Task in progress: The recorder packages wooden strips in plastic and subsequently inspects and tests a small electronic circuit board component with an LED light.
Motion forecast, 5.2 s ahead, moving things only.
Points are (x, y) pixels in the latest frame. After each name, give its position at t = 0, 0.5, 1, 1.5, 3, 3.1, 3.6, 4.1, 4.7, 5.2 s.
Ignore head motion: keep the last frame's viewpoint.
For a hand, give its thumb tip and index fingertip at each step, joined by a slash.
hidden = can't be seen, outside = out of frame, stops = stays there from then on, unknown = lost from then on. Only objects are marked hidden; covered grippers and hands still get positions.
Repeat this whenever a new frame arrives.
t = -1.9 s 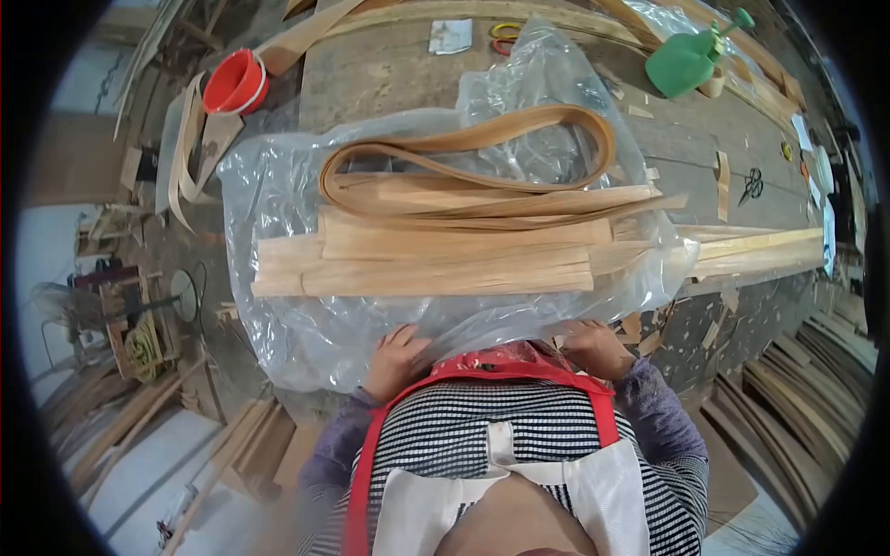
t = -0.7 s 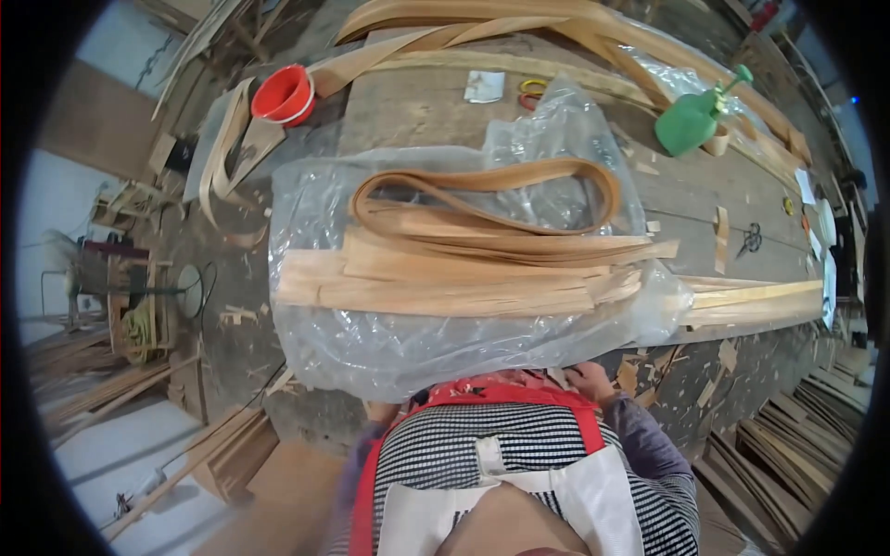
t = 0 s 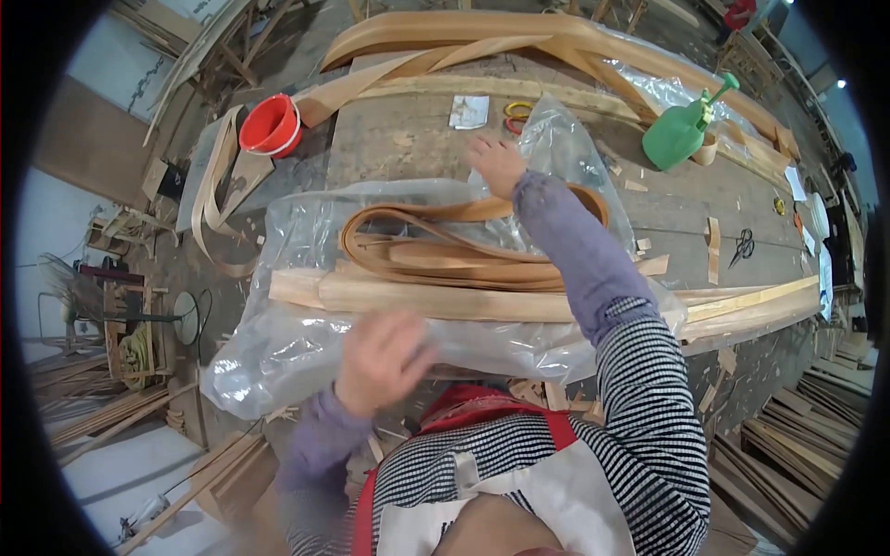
clear plastic sheet: (445, 278) (467, 295) (450, 330) (462, 293) (452, 310) (453, 310) (460, 305) (464, 318) (478, 315) (478, 285)
bundle of wood veneer strips: (466, 261) (459, 302) (459, 307) (458, 261) (453, 284) (457, 284) (469, 281) (470, 306) (483, 299) (487, 254)
left hand: (430, 351)/(420, 330) (402, 261)/(421, 242) (415, 368)/(416, 351) (430, 270)/(420, 237) (427, 325)/(430, 306) (429, 318)/(432, 295) (429, 295)/(427, 278) (441, 333)/(432, 309) (420, 305)/(415, 289) (415, 265)/(413, 249)
right hand: (483, 166)/(467, 156) (516, 328)/(515, 322) (511, 352)/(511, 350) (515, 274)/(503, 256) (495, 287)/(486, 256) (512, 280)/(500, 251) (507, 291)/(506, 276) (515, 294)/(512, 266) (521, 303)/(520, 289) (524, 351)/(519, 351)

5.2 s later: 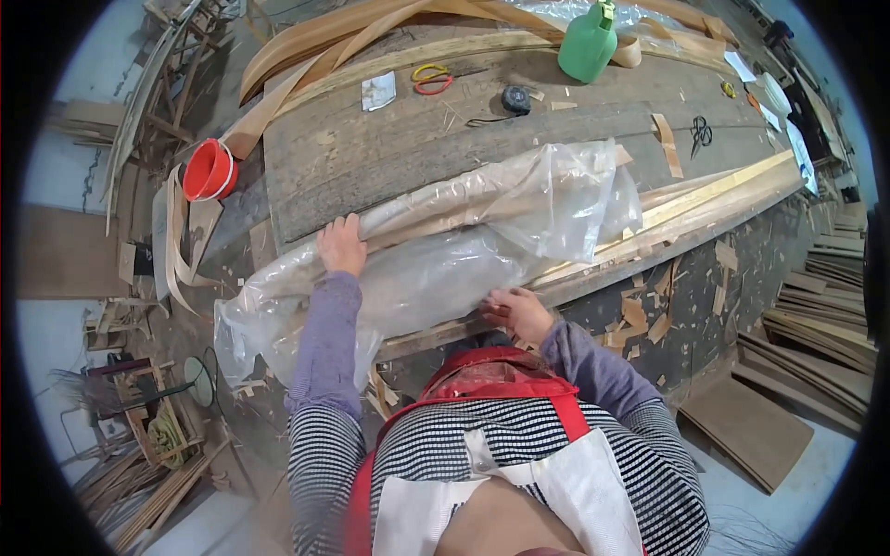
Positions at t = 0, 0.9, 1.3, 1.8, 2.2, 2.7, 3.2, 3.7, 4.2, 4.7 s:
clear plastic sheet: (431, 247) (441, 273) (436, 276) (442, 290) (431, 270) (386, 265) (364, 308) (422, 317) (421, 346) (335, 401)
bundle of wood veneer strips: (424, 213) (440, 264) (433, 269) (442, 290) (430, 265) (382, 252) (361, 305) (422, 317) (423, 350) (335, 401)
left hand: (365, 248)/(358, 232) (370, 296)/(360, 265) (370, 305)/(365, 281) (325, 329)/(320, 317) (328, 285)/(329, 263) (352, 262)/(354, 246) (389, 344)/(368, 321) (388, 342)/(392, 309) (396, 384)/(397, 364) (319, 467)/(308, 456)
right hand: (495, 297)/(491, 299) (473, 268)/(467, 238) (475, 251)/(472, 235) (574, 239)/(567, 235) (602, 234)/(595, 228) (460, 242)/(450, 206) (444, 281)/(440, 244) (455, 334)/(439, 307) (459, 373)/(441, 353) (377, 491)/(356, 483)

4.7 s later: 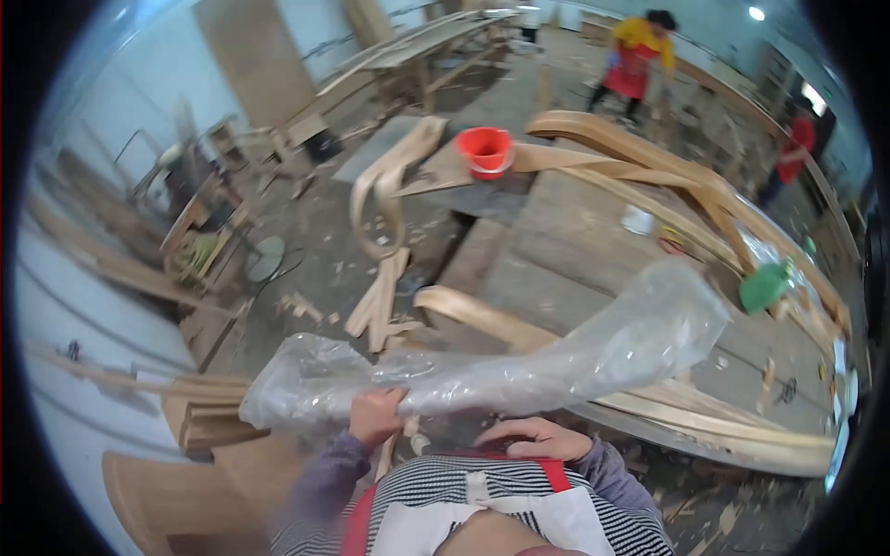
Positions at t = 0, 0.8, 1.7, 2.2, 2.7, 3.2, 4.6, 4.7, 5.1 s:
clear plastic sheet: (487, 379) (274, 238) (273, 195) (313, 132) (354, 99) (415, 72) (518, 18) (521, 16) (523, 12)
bundle of wood veneer strips: (487, 379) (274, 238) (273, 195) (313, 132) (354, 99) (415, 72) (518, 18) (521, 16) (523, 12)
left hand: (404, 414)/(406, 398) (243, 303)/(248, 299) (256, 214)/(255, 203) (267, 161)/(268, 164) (303, 133)/(307, 137) (367, 98)/(371, 104) (496, 17)/(503, 20) (497, 15)/(504, 19) (508, 13)/(512, 16)
right hand: (511, 460)/(487, 444) (294, 261)/(278, 268) (266, 202)/(269, 208) (307, 130)/(311, 130) (331, 90)/(334, 90) (385, 64)/(392, 64) (504, 22)/(507, 24) (507, 21)/(509, 22) (516, 16)/(515, 17)

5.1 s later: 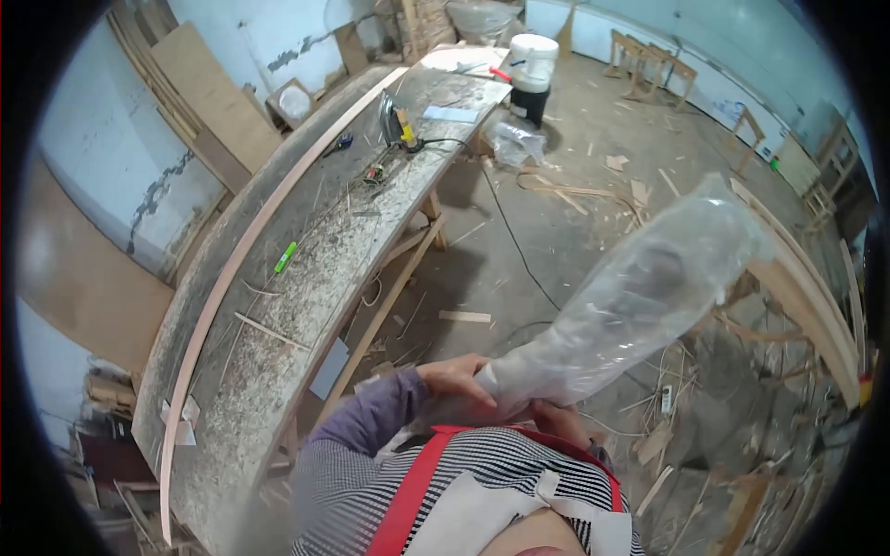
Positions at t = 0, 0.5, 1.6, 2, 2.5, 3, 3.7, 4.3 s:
clear plastic sheet: (584, 347) (618, 227) (602, 98) (611, 76) (594, 47) (590, 40) (547, 19) (518, 2)
bundle of wood veneer strips: (584, 347) (618, 227) (602, 98) (611, 76) (594, 47) (590, 40) (547, 19) (518, 2)
left hand: (492, 409)/(513, 385) (586, 240)/(585, 237) (600, 86)/(597, 91) (610, 65)/(609, 67) (596, 41)/(595, 43) (589, 30)/(588, 32) (558, 15)/(556, 17) outside/(522, 0)
right hand: (534, 403)/(530, 382) (611, 236)/(593, 237) (624, 90)/(620, 93) (674, 27)/(668, 29) (639, 1)/(637, 3) outside (598, 42)/(599, 44) (588, 39)/(589, 41)

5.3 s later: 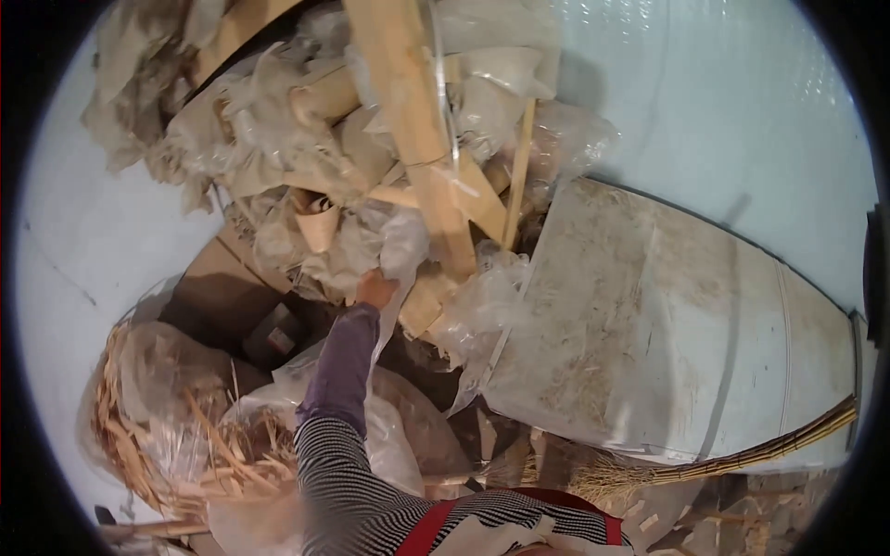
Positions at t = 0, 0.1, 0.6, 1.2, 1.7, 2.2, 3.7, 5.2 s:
clear plastic sheet: (395, 271) (410, 274) (416, 313) (393, 330) hidden hidden hidden hidden
bundle of wood veneer strips: (395, 271) (410, 274) (416, 313) (393, 330) hidden hidden hidden hidden
left hand: (398, 282)/(383, 278) (418, 259)/(404, 255) (420, 261)/(391, 246) outside outside unknown
right hand: (590, 541)/(593, 542) (585, 548)/(589, 549) (592, 529)/(594, 531) (599, 502)/(602, 499) outside unknown

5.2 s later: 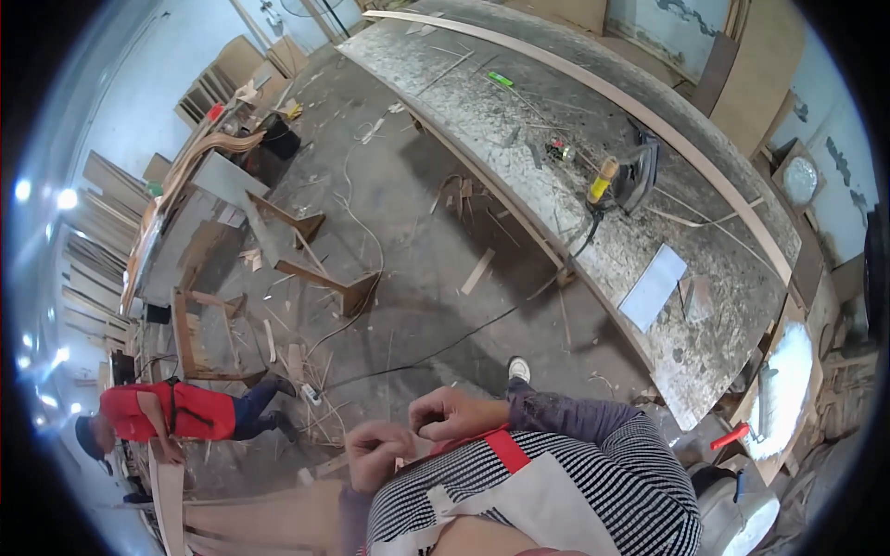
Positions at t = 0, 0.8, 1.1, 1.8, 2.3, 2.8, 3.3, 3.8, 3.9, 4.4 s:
small metal device with a black face: (559, 150) (559, 150) (559, 150) (559, 150) (573, 167) (519, 96) (492, 50) (503, 36) stops
left hand: (398, 444)/(399, 446) (385, 181)/(389, 184) (369, 148)/(370, 150) (364, 174)/(362, 187) (377, 117)/(377, 127) (388, 109)/(389, 115) (409, 81)/(413, 88) (419, 77)/(423, 83) (420, 76)/(424, 83) (451, 56)/(454, 56)
right hand: (429, 437)/(426, 437) (442, 195)/(438, 202) (507, 240)/(503, 244) (545, 180)/(546, 186) (584, 169)/(576, 182) (541, 108)/(525, 103) (506, 61)/(491, 58) (513, 46)/(505, 35) stops

